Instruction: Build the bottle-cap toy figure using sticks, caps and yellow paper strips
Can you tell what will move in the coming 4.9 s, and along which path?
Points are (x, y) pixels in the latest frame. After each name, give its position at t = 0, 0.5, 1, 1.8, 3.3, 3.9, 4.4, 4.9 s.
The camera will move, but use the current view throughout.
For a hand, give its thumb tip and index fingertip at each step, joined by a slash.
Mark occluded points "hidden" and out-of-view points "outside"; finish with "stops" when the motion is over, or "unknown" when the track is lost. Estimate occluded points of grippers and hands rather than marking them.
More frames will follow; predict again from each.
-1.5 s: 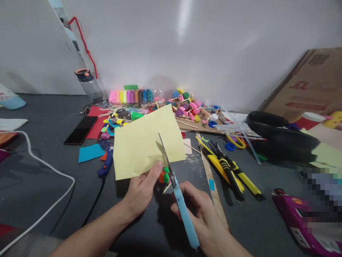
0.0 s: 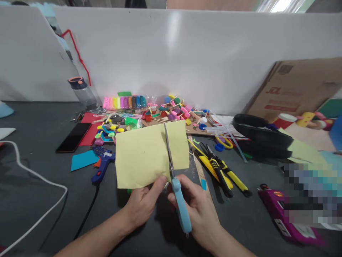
yellow paper sheet: (149, 155) (142, 157) (119, 142) (124, 156) stops
yellow paper strip: hidden (177, 153) (177, 153) (177, 182) (179, 184) (181, 183) (182, 182) (187, 173)
light blue scissors: (174, 178) (177, 176) (195, 154) (191, 157) stops
bottle-cap toy figure: (158, 177) (158, 177) (158, 177) (160, 171) (166, 180) (168, 184) (170, 184) (167, 187)
left hand: (165, 174)/(171, 172) (166, 175)/(171, 174) (140, 142)/(141, 148) (159, 165)/(158, 172) (168, 179)/(164, 184) (169, 176)/(164, 187) (172, 177)/(166, 190) (162, 164)/(162, 169)
right hand: (166, 190)/(175, 200) (166, 186)/(175, 196) (199, 163)/(202, 168) (184, 183)/(184, 181) (182, 177)/(179, 180) (178, 177)/(176, 176) (179, 175)/(176, 168) (188, 172)/(186, 164)

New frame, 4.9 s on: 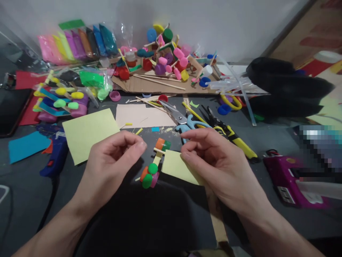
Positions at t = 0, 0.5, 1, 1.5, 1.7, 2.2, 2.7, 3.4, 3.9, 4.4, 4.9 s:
yellow paper strip: (181, 167) (159, 160) (151, 162) (134, 119) (129, 118) (147, 145) (185, 151) (73, 112) (8, 100) (5, 101) (20, 106)
light blue scissors: (187, 124) (187, 124) (186, 126) (188, 128) (188, 128) (195, 128) (219, 122) (186, 158) (170, 170) stops
left hand: (143, 142)/(143, 149) (147, 153)/(146, 155) (131, 142)/(123, 141) (119, 131)/(127, 133) (124, 133)/(121, 143) (123, 129)/(125, 128) (161, 163)/(160, 168) (106, 132)/(116, 133) (80, 131)/(93, 125) (84, 133)/(91, 124) (85, 135)/(95, 131)
right hand: (183, 150)/(180, 139) (190, 136)/(188, 131) (196, 138)/(202, 135) (196, 137)/(200, 139) (198, 134)/(201, 139) (192, 148)/(192, 149) (177, 154)/(185, 154) (167, 185)/(174, 172) (159, 189)/(172, 186) (154, 189)/(175, 192) (154, 197)/(170, 188)

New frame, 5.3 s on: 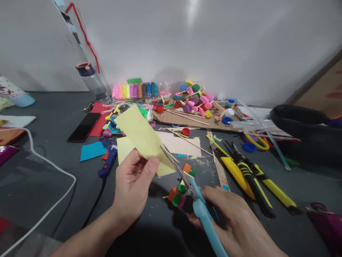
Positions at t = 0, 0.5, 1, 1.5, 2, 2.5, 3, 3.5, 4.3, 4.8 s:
yellow paper strip: (145, 138) (152, 144) (159, 149) (164, 153) (169, 157) (173, 161) (176, 163) (168, 151) (191, 191) (203, 195)
light blue scissors: (194, 193) (195, 193) (195, 191) (196, 189) (199, 187) (196, 185) (197, 185) (208, 162) stops
left hand: (158, 156)/(160, 154) (163, 159)/(167, 157) (170, 163)/(174, 164) (175, 166)/(179, 169) (178, 170)/(185, 170) (182, 173)/(190, 175) (184, 177)/(191, 181) (176, 168)/(176, 173) (186, 191)/(183, 203) (175, 169)/(176, 176)
right hand: (187, 209)/(199, 215) (188, 208)/(202, 218) (186, 206)/(201, 216) (186, 204)/(204, 217) (188, 201)/(202, 212) (186, 202)/(198, 208) (185, 199)/(198, 209) (212, 168)/(219, 176) (198, 197)/(196, 194) (205, 185)/(206, 199)

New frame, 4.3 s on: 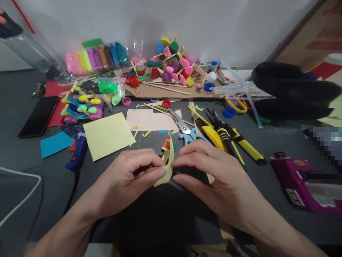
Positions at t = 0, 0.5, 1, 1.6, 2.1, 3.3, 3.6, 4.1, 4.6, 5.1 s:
yellow paper strip: (168, 166) (182, 166) (181, 167) (177, 166) (176, 164) (172, 163) (172, 165) stops
left hand: (163, 167)/(161, 178) (152, 146)/(154, 153) (158, 150)/(159, 162) (164, 150)/(162, 170) (166, 156)/(165, 169) (167, 153)/(162, 165) (166, 153)/(159, 164) (168, 159)/(159, 167) (165, 155)/(163, 172) (164, 159)/(164, 171)
right hand: (175, 170)/(173, 168) (185, 157)/(185, 169) (185, 158)/(193, 173) (179, 156)/(184, 170) (179, 155)/(185, 168) (177, 157)/(182, 170) (177, 159)/(184, 170) (177, 162)/(181, 169) (178, 162)/(181, 169) (175, 160)/(181, 167)

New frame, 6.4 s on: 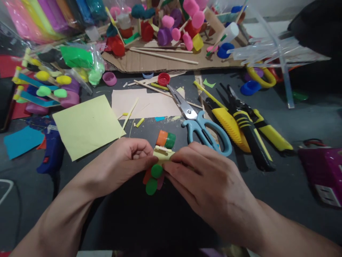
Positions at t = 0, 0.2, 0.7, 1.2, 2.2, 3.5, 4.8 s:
yellow paper strip: (166, 158) (175, 163) (170, 165) (169, 167) (171, 161) (189, 139) (92, 115)
bottle-cap toy figure: (159, 163) (157, 162) (152, 163) (153, 159) (146, 157) (155, 153) (155, 153)
left hand: (164, 160)/(154, 171) (161, 157)/(151, 167) (158, 156)/(148, 167) (155, 151)/(147, 160) (150, 149)/(138, 158) (136, 126)/(133, 136) (106, 129)/(117, 131)
right hand: (169, 168)/(167, 174) (181, 155)/(178, 155) (174, 161)/(181, 164) (172, 155)/(177, 163) (187, 144)/(190, 149) (215, 141)/(209, 149) (207, 136)/(204, 128)

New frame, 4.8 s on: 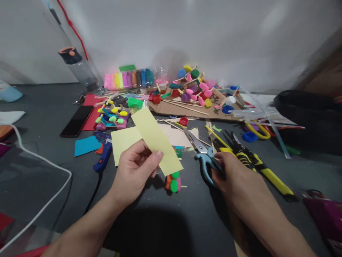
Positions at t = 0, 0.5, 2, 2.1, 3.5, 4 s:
yellow paper strip: (157, 141) (147, 134) (136, 134) (137, 134) (141, 136) (151, 144)
light blue scissors: (206, 155) (223, 160) (198, 189) (198, 189) (197, 187) (196, 186)
left hand: (163, 149)/(165, 151) (154, 144)/(156, 147) (149, 144)/(146, 152) (148, 144)/(146, 152) (151, 145)/(152, 153) (159, 153)/(158, 161)
right hand: (215, 168)/(213, 161) (218, 198)/(202, 175) (191, 207)/(202, 208) (191, 207)/(202, 209) (192, 200)/(200, 204) (190, 202)/(197, 204)

